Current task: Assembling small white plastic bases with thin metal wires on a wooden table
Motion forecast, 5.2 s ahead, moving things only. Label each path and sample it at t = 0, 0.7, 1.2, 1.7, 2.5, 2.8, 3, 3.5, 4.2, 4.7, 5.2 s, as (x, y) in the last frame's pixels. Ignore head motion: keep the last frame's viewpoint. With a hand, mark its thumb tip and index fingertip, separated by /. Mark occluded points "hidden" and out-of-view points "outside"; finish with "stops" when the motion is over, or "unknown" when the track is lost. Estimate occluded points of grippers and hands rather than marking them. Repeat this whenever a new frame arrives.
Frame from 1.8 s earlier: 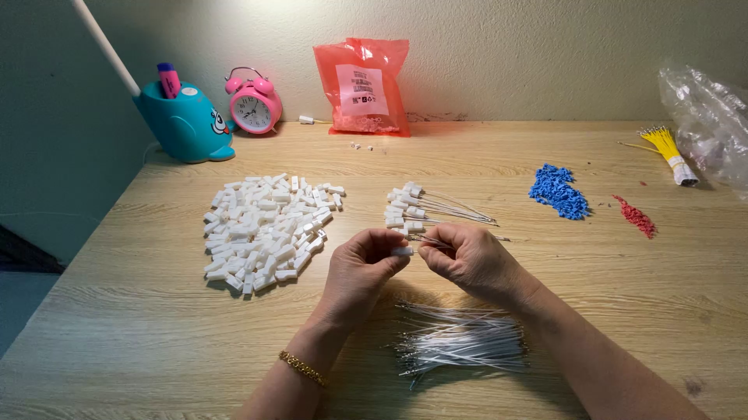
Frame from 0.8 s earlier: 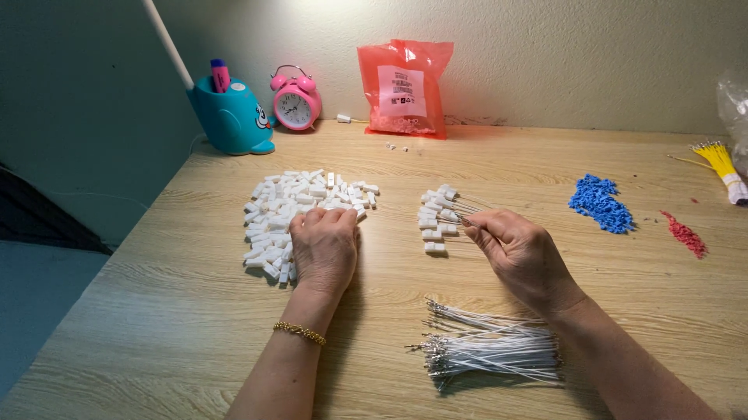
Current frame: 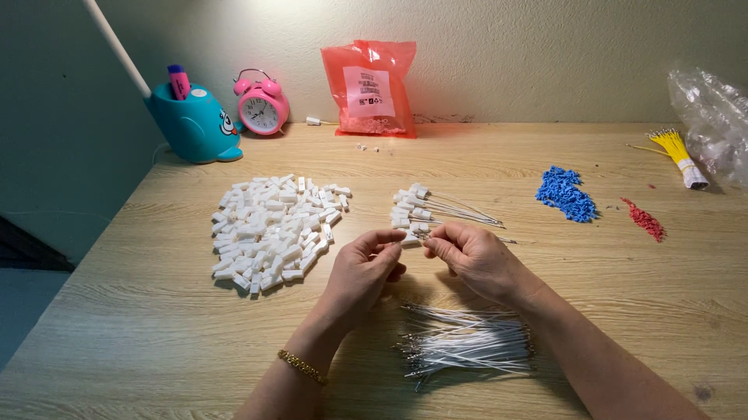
white plastic connector base: hidden hidden (393, 249) (405, 247) (410, 249) (412, 243) (407, 238) (413, 261) stops
small bunch of thin white wires: (425, 237) (438, 239) (436, 242) (440, 241) (434, 244) (431, 241) (441, 225) (427, 234) (426, 241) (444, 237) (443, 243)
left hand: (402, 251)/(407, 239) (405, 244)/(409, 238) (388, 236)/(394, 230) (394, 233)/(396, 243) (404, 236)/(400, 250) (410, 234)/(396, 232) (350, 240)/(338, 223) (337, 241)/(338, 243) (408, 248)/(411, 243) (396, 243)/(407, 234) (398, 246)/(403, 239)
right hand: (432, 241)/(428, 250) (429, 248)/(425, 247) (434, 251)/(429, 255) (432, 252)/(432, 254) (424, 251)/(425, 255) (424, 244)/(421, 250) (437, 227)/(430, 230) (431, 233)/(430, 241) (425, 247)/(421, 249) (439, 254)/(434, 251) (435, 254)/(430, 251)

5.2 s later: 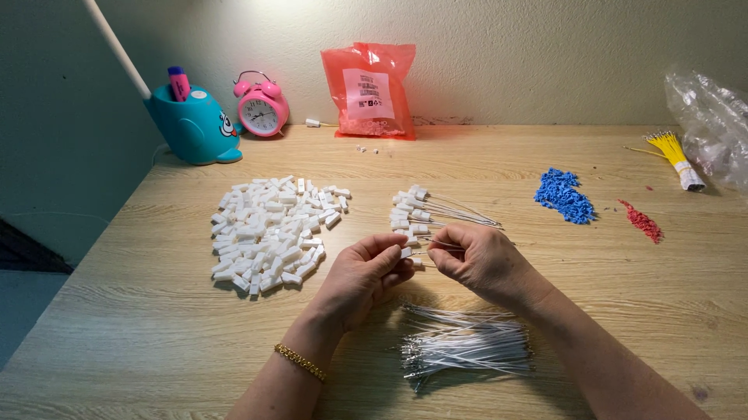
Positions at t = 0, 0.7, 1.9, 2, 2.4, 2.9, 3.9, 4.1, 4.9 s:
small bunch of thin white wires: (444, 244) (441, 250) (432, 250) (434, 252) (427, 237) (420, 246) stops
left hand: (399, 247)/(404, 240) (399, 246)/(403, 244) (405, 247)/(405, 245) (410, 249)/(410, 245) (340, 246)/(331, 235) (326, 245)/(322, 250) (391, 242)/(392, 233) (384, 236)/(389, 230) (391, 237)/(398, 231)
right hand: (437, 255)/(432, 252) (430, 254)/(427, 252) (425, 258)/(420, 256) (425, 257)/(419, 256) (434, 237)/(423, 233) (425, 254)/(420, 257) (422, 254)/(419, 260) (423, 254)/(423, 261) (426, 250)/(429, 260)

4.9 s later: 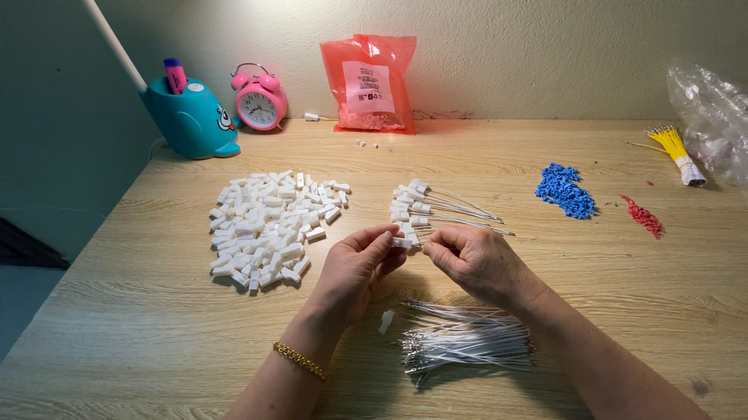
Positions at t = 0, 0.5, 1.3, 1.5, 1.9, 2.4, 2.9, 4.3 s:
white plastic connector base: (402, 243) (409, 247) (406, 240) (400, 236) (402, 238) (409, 244) (414, 295) (424, 251)
left hand: (391, 232)/(398, 226) (398, 236)/(400, 231) (395, 230)/(396, 224) (386, 228)/(389, 223) (389, 229)/(391, 224) (393, 249)/(383, 223) (396, 323)/(376, 293) (413, 293)/(406, 286)
right hand: (426, 245)/(430, 255) (424, 246)/(426, 256) (418, 240)/(423, 249) (415, 242)/(417, 244) (419, 245)/(418, 246) (422, 236)/(418, 228) (431, 314)/(441, 301) (430, 296)/(443, 296)

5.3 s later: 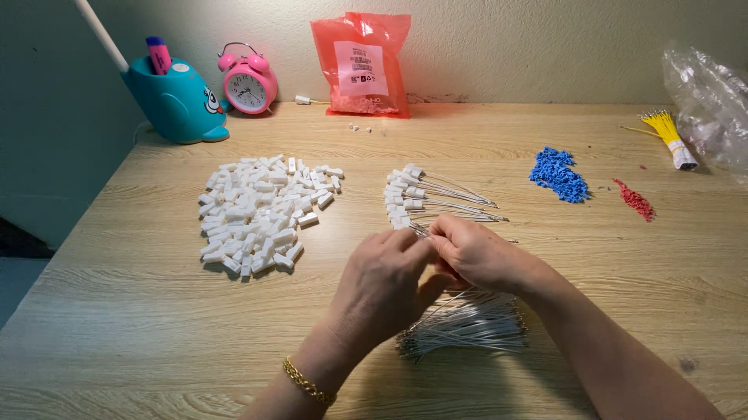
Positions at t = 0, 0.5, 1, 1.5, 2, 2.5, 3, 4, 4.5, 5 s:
white plastic connector base: (380, 303) (380, 303) (387, 284) (393, 266) (400, 250) (391, 233) (392, 227) (398, 231) (402, 222) (402, 223)
bunch of metal-tipped white wires: (425, 233) (480, 166) (425, 227) (419, 225) (426, 226) (433, 218) (432, 219) (426, 224) (427, 210) (425, 198)
left hand: (442, 277)/(431, 264) (460, 327)/(454, 331) (372, 285)/(350, 262) (379, 248)/(392, 234) (405, 231)/(405, 231) (386, 221)/(391, 214) (383, 214)/(388, 220) (390, 213)/(389, 233) (325, 217)/(321, 207) (314, 219)/(310, 225)
right hand: (429, 244)/(430, 258) (478, 168)/(475, 177) (436, 229)/(432, 240) (427, 228)/(422, 236) (422, 236)/(421, 236) (426, 232)/(425, 235) (425, 231)/(424, 231) (418, 233)/(416, 235) (426, 211)/(418, 215) (430, 207)/(423, 211)

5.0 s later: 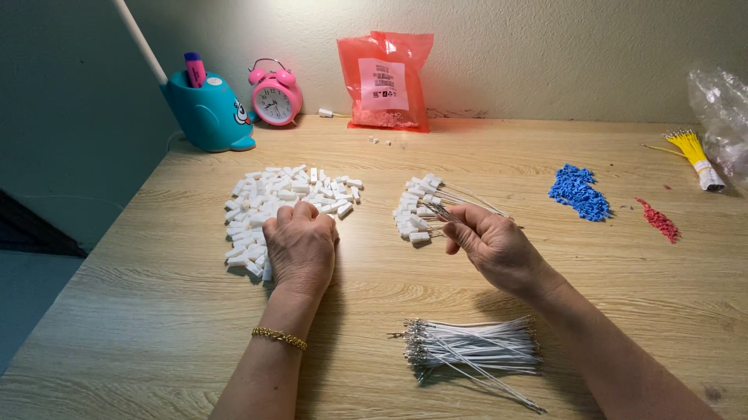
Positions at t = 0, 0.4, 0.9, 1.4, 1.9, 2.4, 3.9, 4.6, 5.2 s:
white plastic connector base: hidden hidden (339, 237) (361, 238) (384, 238) (407, 239) (418, 238) (419, 237) hidden
bunch of metal-tipped white wires: (443, 213) (441, 224) (445, 236) (448, 233) (447, 236) (449, 232) (435, 235) (442, 230) (451, 251)
left hand: (332, 230)/(328, 237) (363, 238)/(359, 226) (420, 243)/(418, 242) (346, 240)/(341, 225) (406, 240)/(396, 227) (403, 228)/(405, 233) (412, 234)/(400, 227) (334, 239)/(333, 227) (426, 254)/(426, 251)
right hand: (447, 223)/(440, 227) (440, 235)/(439, 239) (431, 245)/(430, 247) (440, 242)/(439, 248) (434, 247)/(433, 250) (441, 247)/(438, 247) (432, 241)/(427, 241) (451, 238)/(447, 247) (442, 262)/(438, 258)

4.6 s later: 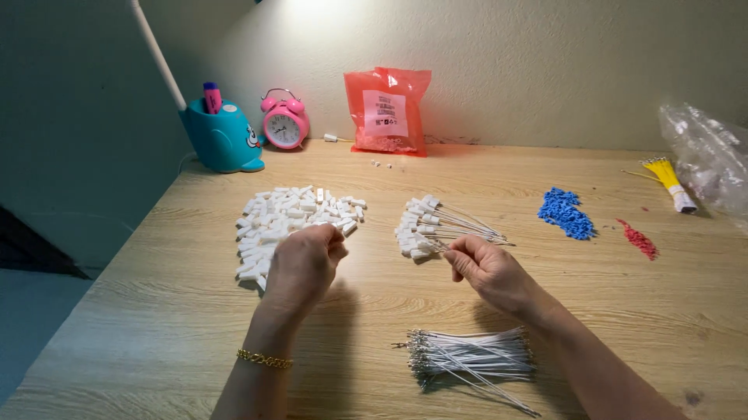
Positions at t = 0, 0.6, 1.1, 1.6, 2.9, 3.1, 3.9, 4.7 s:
white plastic connector base: hidden hidden (406, 260) (413, 260) (419, 251) (419, 248) (419, 252) hidden
bunch of metal-tipped white wires: (442, 245) (451, 264) (448, 258) (453, 256) (436, 242) (445, 233) (435, 251) (432, 261)
left hand: (342, 253)/(340, 242) (428, 267)/(427, 265) (402, 252)/(408, 246) (403, 254)/(409, 247) (351, 226)/(345, 223) (352, 227)/(343, 231) (375, 238)/(372, 227) (421, 267)/(423, 263)
right hand: (450, 252)/(447, 261) (442, 275)/(438, 271) (438, 272)/(435, 266) (444, 268)/(441, 266) (442, 245)/(435, 249) (449, 235)/(440, 239) (441, 260)/(439, 263) (435, 268)/(433, 267)

